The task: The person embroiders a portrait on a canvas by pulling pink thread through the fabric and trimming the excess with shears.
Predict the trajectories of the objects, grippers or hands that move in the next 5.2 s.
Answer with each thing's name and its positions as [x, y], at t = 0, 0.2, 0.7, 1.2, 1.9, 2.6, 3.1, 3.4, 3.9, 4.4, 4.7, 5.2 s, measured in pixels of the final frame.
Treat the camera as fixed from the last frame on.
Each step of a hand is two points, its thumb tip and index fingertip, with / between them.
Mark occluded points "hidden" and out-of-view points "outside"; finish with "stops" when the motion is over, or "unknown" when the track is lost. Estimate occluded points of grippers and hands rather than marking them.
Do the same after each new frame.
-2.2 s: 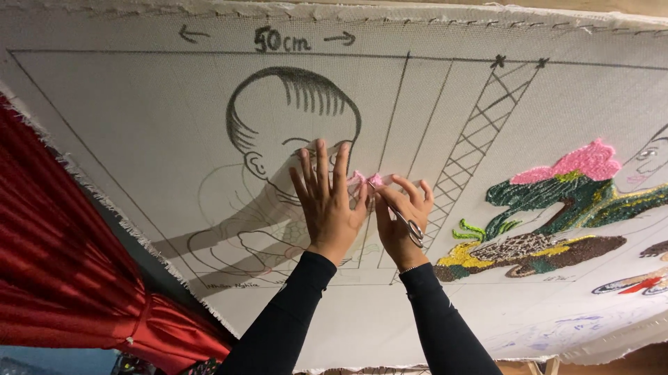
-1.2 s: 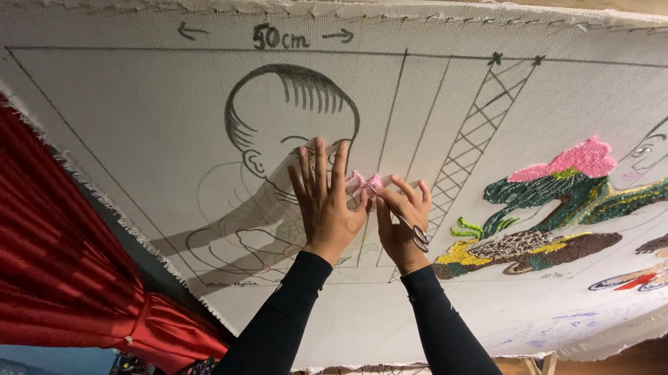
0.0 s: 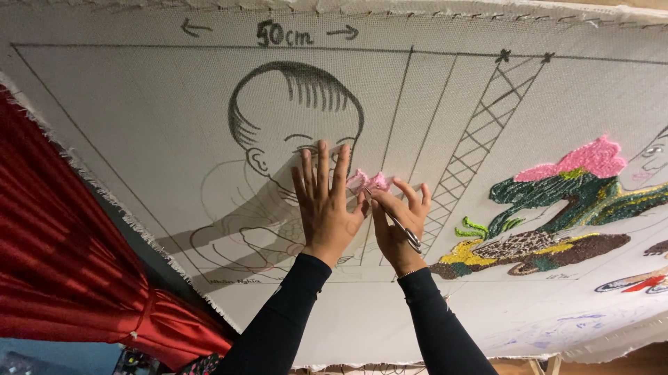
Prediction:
small metal scissors: [400, 226] [399, 224] [402, 230] [406, 232] [399, 220] [411, 211] [449, 208] [425, 213] [424, 210] [419, 210] stops
left hand: [364, 192]/[344, 149] [361, 191]/[343, 149] [361, 191]/[343, 149] [363, 198]/[344, 152] [361, 219]/[363, 204] [377, 220]/[372, 215] [380, 202]/[375, 181] [381, 188]/[374, 174] [378, 178]/[373, 174] [374, 179]/[371, 174] [372, 178]/[372, 170] [376, 175]/[372, 161]
right hand: [374, 201]/[374, 196] [373, 199]/[373, 195] [377, 203]/[376, 197] [381, 203]/[380, 198] [373, 216]/[376, 209] [390, 215]/[390, 210] [423, 202]/[426, 196] [404, 197]/[409, 189] [398, 194]/[403, 185] [396, 190]/[397, 181] [389, 188]/[393, 177] [394, 191]/[396, 186]

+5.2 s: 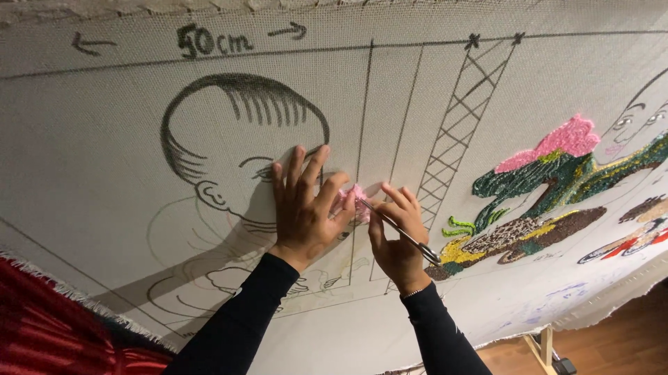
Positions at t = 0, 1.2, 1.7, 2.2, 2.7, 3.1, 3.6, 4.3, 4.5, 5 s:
small metal scissors: [403, 232] [392, 223] [395, 223] [397, 225] [399, 228] [395, 235] stops
right hand: [374, 211]/[376, 206] [363, 200]/[363, 191] [367, 205]/[368, 195] [369, 204]/[366, 195] [371, 207]/[370, 199] [365, 205]/[366, 200] [362, 203]/[361, 198] [361, 202]/[359, 196] [370, 208]/[372, 203] [368, 205]/[367, 201]

